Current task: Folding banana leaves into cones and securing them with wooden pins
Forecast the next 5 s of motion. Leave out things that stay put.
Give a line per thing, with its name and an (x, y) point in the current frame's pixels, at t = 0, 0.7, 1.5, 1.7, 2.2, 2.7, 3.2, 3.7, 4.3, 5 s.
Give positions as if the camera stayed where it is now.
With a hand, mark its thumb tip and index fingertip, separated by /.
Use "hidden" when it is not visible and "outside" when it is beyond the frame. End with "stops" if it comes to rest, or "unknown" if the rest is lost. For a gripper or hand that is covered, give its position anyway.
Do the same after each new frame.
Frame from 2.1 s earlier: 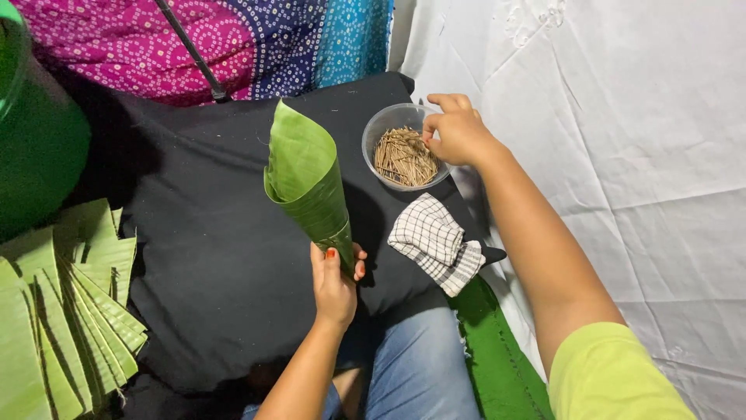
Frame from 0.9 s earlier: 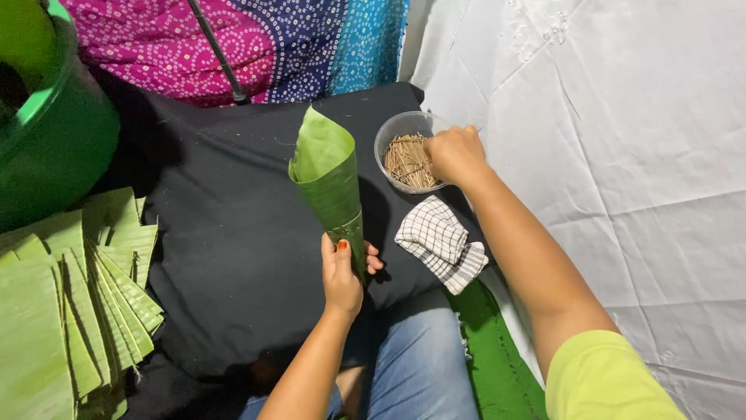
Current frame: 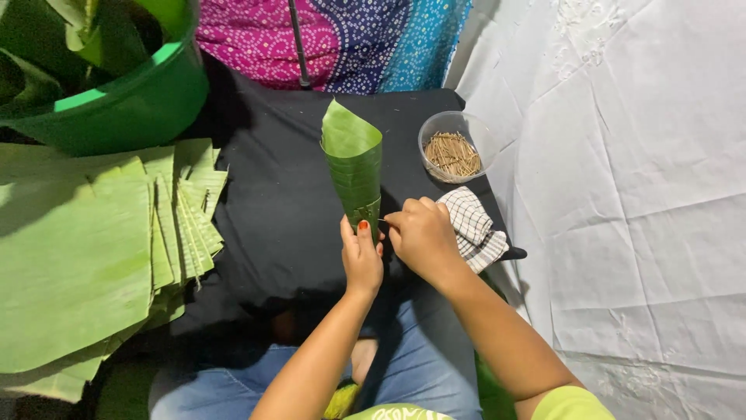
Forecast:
banana leaf cone: (354, 171) (336, 199) (339, 215) (337, 213) (351, 207) (357, 210) (361, 214) (366, 215) stops
small wooden pin: (382, 219) (367, 264) (356, 268) (355, 270) (357, 264) (365, 253) (369, 249) (369, 251) (364, 260) (364, 266)
left hand: (358, 223)/(359, 209) (336, 257)/(338, 235) (327, 273)/(316, 238) (324, 272)/(313, 237) (333, 269)/(323, 233) (343, 266)/(332, 229) (346, 265)/(338, 230) (350, 268)/(345, 232) (352, 270)/(352, 235) (354, 277)/(361, 243)
right hand: (395, 223)/(387, 221) (382, 267)/(373, 262) (362, 273)/(363, 276) (362, 273)/(363, 275) (361, 265)/(363, 264) (373, 255)/(368, 256) (372, 250)/(368, 255) (375, 251)/(374, 254) (365, 261)/(365, 260) (370, 266)/(371, 260)

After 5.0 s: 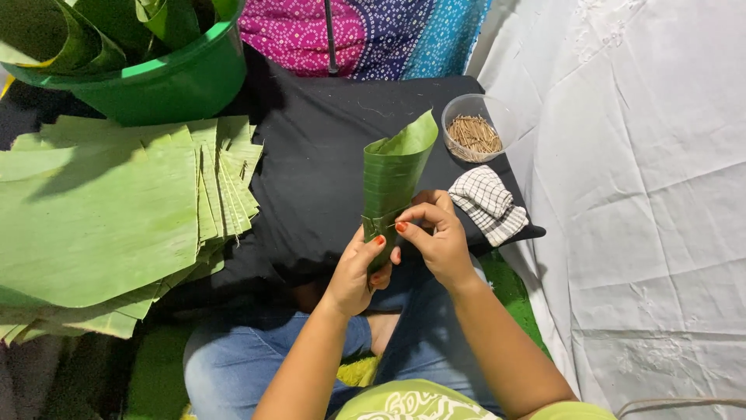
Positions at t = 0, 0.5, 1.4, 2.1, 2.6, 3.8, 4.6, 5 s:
banana leaf cone: (393, 184) (399, 182) (317, 209) outside outside outside stops
banana leaf sheet: (96, 219) (96, 219) (96, 219) (96, 219) (96, 219) (98, 232) (288, 194) (363, 195)
left hand: (380, 237)/(386, 210) (405, 245)/(394, 228) (317, 225)/(295, 178) (24, 85)/outside (12, 79)/outside (23, 313)/(2, 307) (228, 244)/(203, 212) (298, 237)/(282, 209)
right hand: (395, 225)/(396, 221) (374, 250)/(408, 184) (315, 248)/(316, 185) (76, 89)/outside (65, 69)/outside (215, 273)/(179, 250) (400, 207)/(381, 203) (457, 218)/(442, 212)

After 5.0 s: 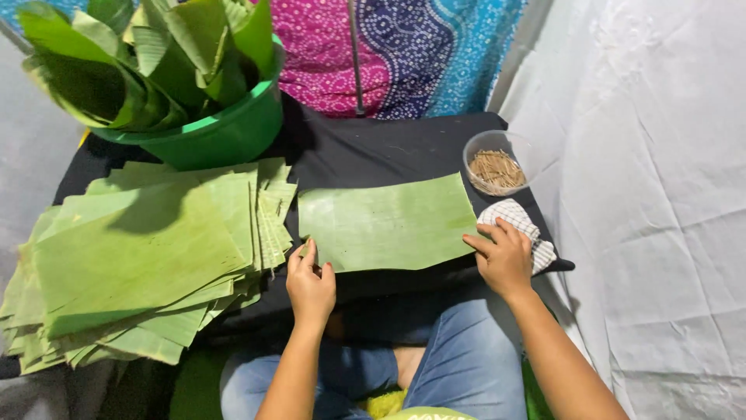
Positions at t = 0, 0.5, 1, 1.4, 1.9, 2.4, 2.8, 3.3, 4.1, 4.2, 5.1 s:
banana leaf sheet: (387, 225) (389, 225) (391, 222) (377, 226) (391, 221) (378, 229) (385, 226) (385, 228) (407, 227) (404, 226) (392, 219)
white checkered cloth: (519, 228) (516, 227) (304, 246) (434, 212) (305, 228) (434, 177) (394, 237) (518, 223) (537, 253) stops
left hand: (326, 266)/(311, 239) (324, 282)/(308, 266) (323, 289)/(320, 281) (321, 285)/(319, 276) (324, 287)/(318, 267) (322, 289)/(318, 272) (321, 288)/(317, 270) (326, 296)/(326, 285) (281, 245)/(280, 229) (277, 221)/(273, 211) (321, 238)/(310, 215)
right hand: (480, 246)/(464, 240) (529, 238)/(524, 223) (327, 265)/(297, 258) (447, 232)/(431, 217) (322, 255)/(299, 239) (440, 194)/(427, 180) (406, 257)/(387, 245) (516, 244)/(506, 219) (509, 223)/(506, 227) (505, 202)/(504, 206) (482, 205)/(486, 189)

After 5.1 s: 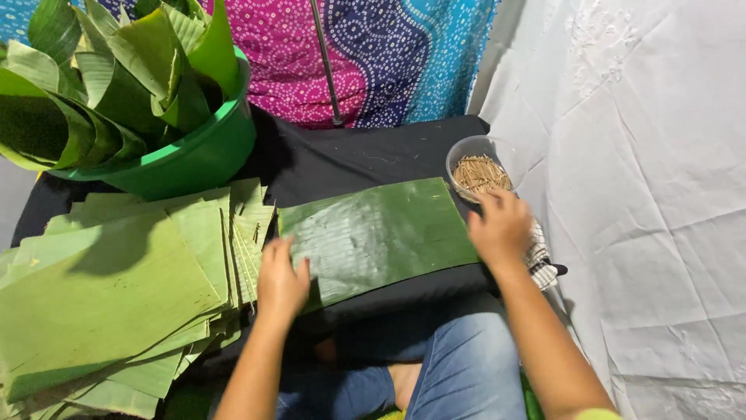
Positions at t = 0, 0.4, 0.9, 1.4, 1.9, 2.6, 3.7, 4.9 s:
banana leaf sheet: (379, 239) (371, 235) (377, 231) (367, 236) (377, 234) (378, 239) (376, 245) (363, 218)
white checkered cloth: (540, 257) (500, 237) (303, 271) (431, 239) (278, 229) (394, 212) (507, 246) (507, 246)
left hand: (306, 262)/(292, 238) (313, 304)/(305, 289) (323, 320)/(307, 292) (330, 320)/(309, 289) (332, 322)/(312, 290) (330, 322)/(312, 291) (311, 324)/(312, 314) (244, 196)/(247, 193)
right hand: (472, 216)/(475, 199) (510, 229)/(507, 219) (311, 282)/(301, 271) (450, 229)/(449, 220) (304, 231)/(293, 222) (406, 191)/(408, 193) (484, 282)/(458, 249) (455, 171)/(462, 146)

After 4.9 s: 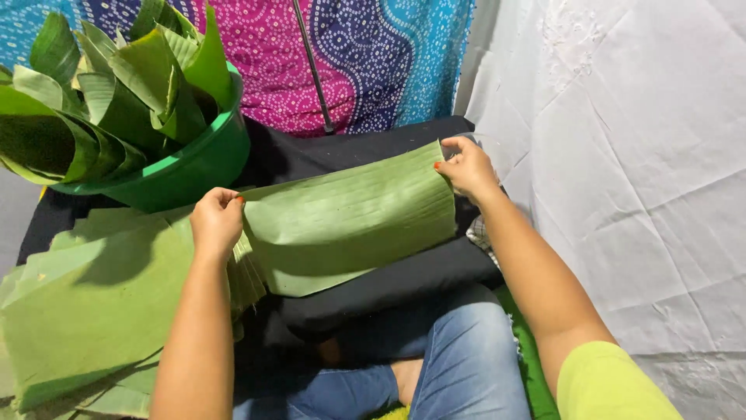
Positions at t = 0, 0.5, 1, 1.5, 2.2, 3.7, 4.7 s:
banana leaf sheet: (353, 219) (352, 238) (340, 239) (346, 242) (349, 243) (363, 241) (341, 236)
left hand: (239, 204)/(241, 201) (239, 218)/(242, 217) (273, 228)/(270, 209) (305, 299)/(308, 299) (323, 257)/(279, 280) (423, 293)/(424, 273) (285, 242)/(280, 247)
right hand: (439, 171)/(444, 147) (430, 179)/(431, 170) (367, 230)/(358, 215) (376, 246)/(370, 227) (389, 247)/(381, 237) (381, 231)/(381, 230) (380, 260)/(380, 255)

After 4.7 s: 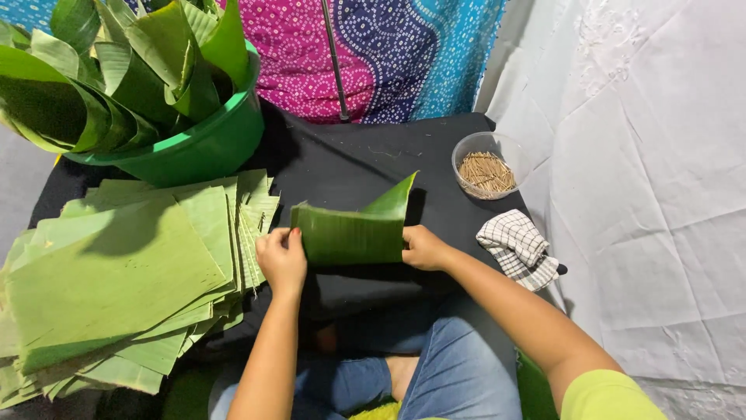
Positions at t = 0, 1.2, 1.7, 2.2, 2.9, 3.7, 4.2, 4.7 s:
banana leaf sheet: (356, 231) (385, 270) (375, 248) (390, 220) (399, 193) (399, 195) (392, 190) (393, 188)
left hand: (298, 233)/(293, 237) (346, 320)/(373, 296) (353, 296)/(400, 285) (357, 233)/(414, 248) (393, 240)/(388, 223) (403, 240)/(389, 224) (399, 234)/(386, 219) (401, 233)/(390, 219)
right hand: (393, 258)/(394, 254) (407, 290)/(409, 301) (436, 214)/(421, 214) (398, 261)/(387, 216) (379, 231)/(443, 173) (499, 179)/(492, 178) (497, 169)/(496, 173) (497, 170)/(495, 173)

